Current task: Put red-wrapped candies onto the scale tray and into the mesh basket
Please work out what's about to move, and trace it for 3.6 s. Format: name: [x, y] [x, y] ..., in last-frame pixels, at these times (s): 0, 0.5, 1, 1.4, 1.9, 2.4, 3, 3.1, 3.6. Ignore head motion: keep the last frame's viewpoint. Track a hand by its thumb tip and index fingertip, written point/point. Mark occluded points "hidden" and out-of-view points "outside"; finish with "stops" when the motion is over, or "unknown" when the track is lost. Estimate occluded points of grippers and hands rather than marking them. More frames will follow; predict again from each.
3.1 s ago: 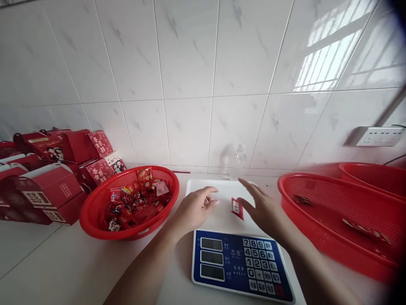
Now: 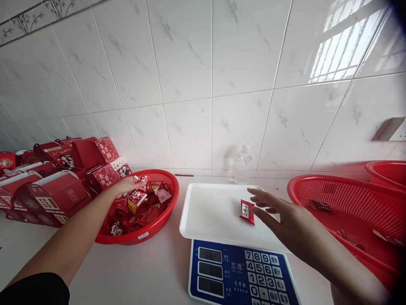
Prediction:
bunch of red-wrapped candies: hidden hidden [139, 192] [140, 190] [185, 181] [212, 189] [190, 190] [192, 191] [217, 204]
red candy packet with white pattern: hidden hidden hidden [145, 197] [182, 198] [244, 209] [256, 199] [248, 214] [246, 227]
square red and gold candy packet: hidden hidden hidden hidden hidden [224, 193] [225, 208] [225, 208] hidden
right hand: [253, 206]/[247, 192] [253, 205]/[246, 191] [253, 205]/[245, 191] [254, 207]/[245, 192] [234, 212]/[230, 190] [245, 207]/[246, 178] [262, 199]/[256, 181] [254, 209]/[244, 191] [239, 211]/[229, 206]

